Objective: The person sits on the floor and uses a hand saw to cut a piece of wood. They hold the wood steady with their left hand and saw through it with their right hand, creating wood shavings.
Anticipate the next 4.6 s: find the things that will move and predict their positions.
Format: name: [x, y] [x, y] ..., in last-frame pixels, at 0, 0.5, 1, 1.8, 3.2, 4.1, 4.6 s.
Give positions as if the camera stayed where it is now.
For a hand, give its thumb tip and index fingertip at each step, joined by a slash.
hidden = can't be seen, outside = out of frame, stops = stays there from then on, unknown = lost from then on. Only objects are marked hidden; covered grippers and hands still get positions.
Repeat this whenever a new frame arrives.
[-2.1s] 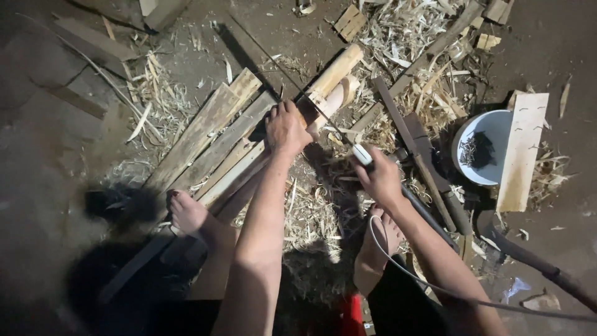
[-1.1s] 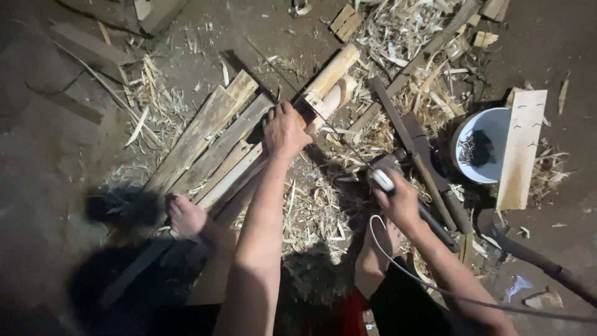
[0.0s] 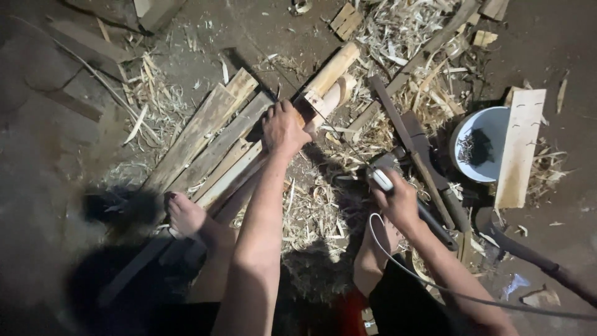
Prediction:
hand saw with black and white handle: [331, 127] [333, 126] [333, 127] [321, 111] [319, 125] [306, 102] [305, 103]
right hand: [370, 185]/[378, 168] [370, 186]/[378, 170] [375, 192]/[383, 178] [361, 173]/[368, 157] [363, 186]/[367, 165] [349, 172]/[353, 149] [352, 179]/[355, 154]

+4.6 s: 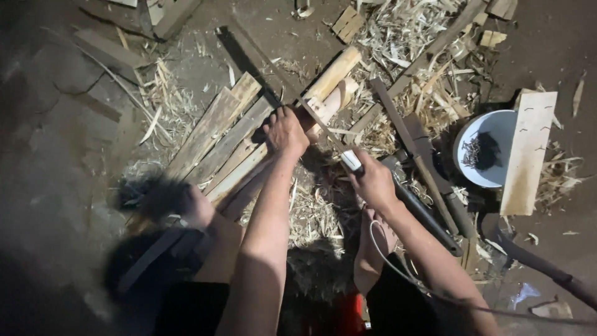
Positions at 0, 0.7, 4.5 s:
hand saw with black and white handle: [306, 107] [322, 129] hidden
left hand: [297, 132]/[287, 114] [303, 132]/[288, 113] [270, 149]/[260, 136]
right hand: [353, 181]/[355, 156] [367, 202]/[372, 179] unknown

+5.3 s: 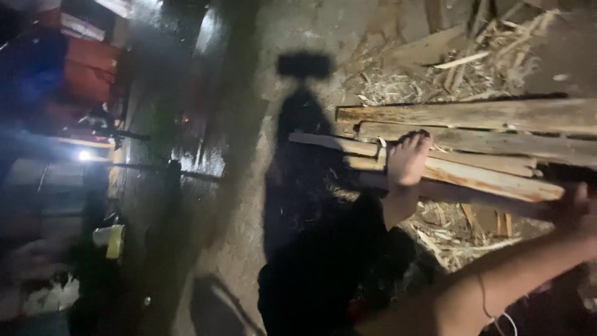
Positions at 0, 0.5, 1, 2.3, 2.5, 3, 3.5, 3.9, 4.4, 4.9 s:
joined wooden boards with block: [546, 190] [545, 191] [549, 187] [531, 183] [531, 182] [535, 182] [533, 183] [538, 181] stops

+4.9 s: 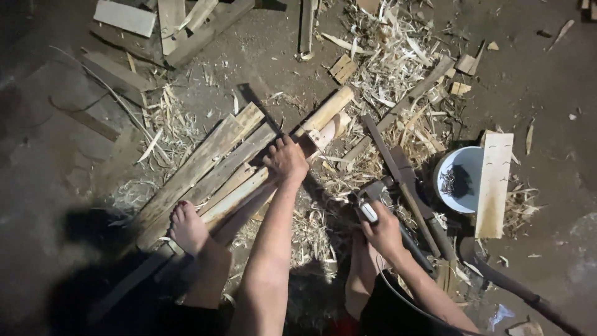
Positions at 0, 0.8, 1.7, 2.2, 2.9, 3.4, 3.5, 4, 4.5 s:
hand saw with black and white handle: [324, 157] [307, 135] [304, 134] [309, 140] [309, 139] [305, 132] [320, 150] [317, 146] [312, 142]
left hand: [298, 146]/[289, 143] [297, 148]/[289, 144] [297, 146]/[288, 142] [296, 146]/[288, 142] [300, 152]/[290, 144] [305, 159]/[289, 143] stops
right hand: [362, 220]/[368, 210] [345, 196]/[348, 188] [344, 194]/[348, 181] [348, 202]/[352, 188] [348, 201]/[351, 185] [344, 193]/[349, 183] [358, 212]/[361, 201] [352, 207]/[357, 195] [348, 201]/[353, 191]

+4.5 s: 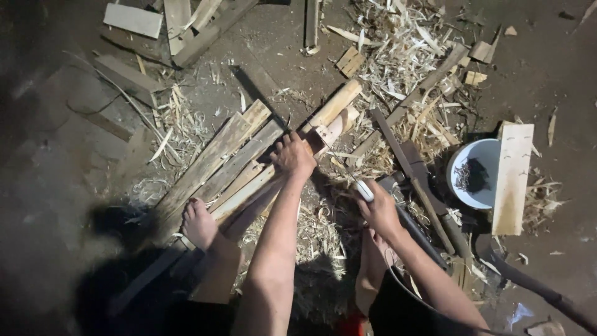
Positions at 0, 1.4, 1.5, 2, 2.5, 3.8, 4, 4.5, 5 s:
hand saw with black and white handle: [319, 138] [316, 134] [311, 126] [311, 127] stops
claw hammer with black handle: [411, 227] [411, 227] [411, 227] [411, 227] [411, 227] [428, 227] [421, 223] [451, 131] [431, 119]
left hand: [312, 155]/[296, 139] [308, 153]/[296, 140] [310, 154]/[297, 140] [312, 156]/[298, 142] [310, 152]/[296, 139] [307, 151]/[294, 140] [305, 150]/[295, 140] stops
right hand: [356, 198]/[361, 188] [356, 196]/[361, 183] [350, 189]/[355, 177] [350, 186]/[356, 178] [351, 186]/[355, 178] [413, 221]/[425, 214] [411, 225]/[423, 216] [437, 146]/[454, 143] [390, 181]/[404, 163]

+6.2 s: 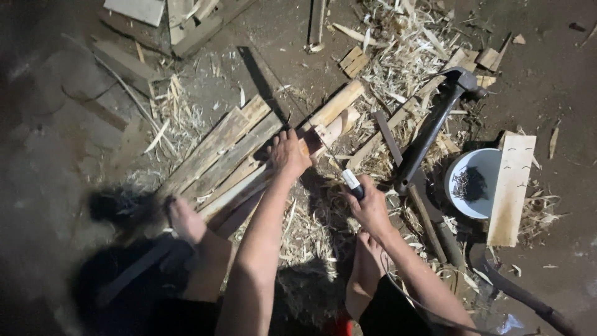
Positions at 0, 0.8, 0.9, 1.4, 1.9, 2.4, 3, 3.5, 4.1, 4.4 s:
hand saw with black and white handle: [311, 128] [320, 141] [316, 141] [318, 161] [309, 150] [327, 174] [308, 148] [316, 162] [320, 164] [299, 137]
joined wooden boards with block: [268, 169] [270, 182] [269, 188] [271, 198] [272, 193] [268, 190] [267, 188] [267, 186] stops
left hand: [312, 159]/[292, 133] [310, 168]/[300, 143] [309, 168]/[301, 149] [311, 193]/[301, 162] [316, 181]/[296, 159] [312, 174]/[295, 159] [309, 176]/[291, 154] [311, 173]/[292, 152] [308, 171]/[292, 153] [308, 169]/[291, 151]
right hand: [342, 195]/[350, 188] [349, 214]/[353, 204] [345, 217]/[349, 204] [347, 238]/[353, 229] [344, 221]/[351, 208] [362, 243]/[368, 226] [343, 213]/[349, 198] [355, 233]/[360, 216] [360, 235]/[366, 224] [336, 206]/[342, 193]

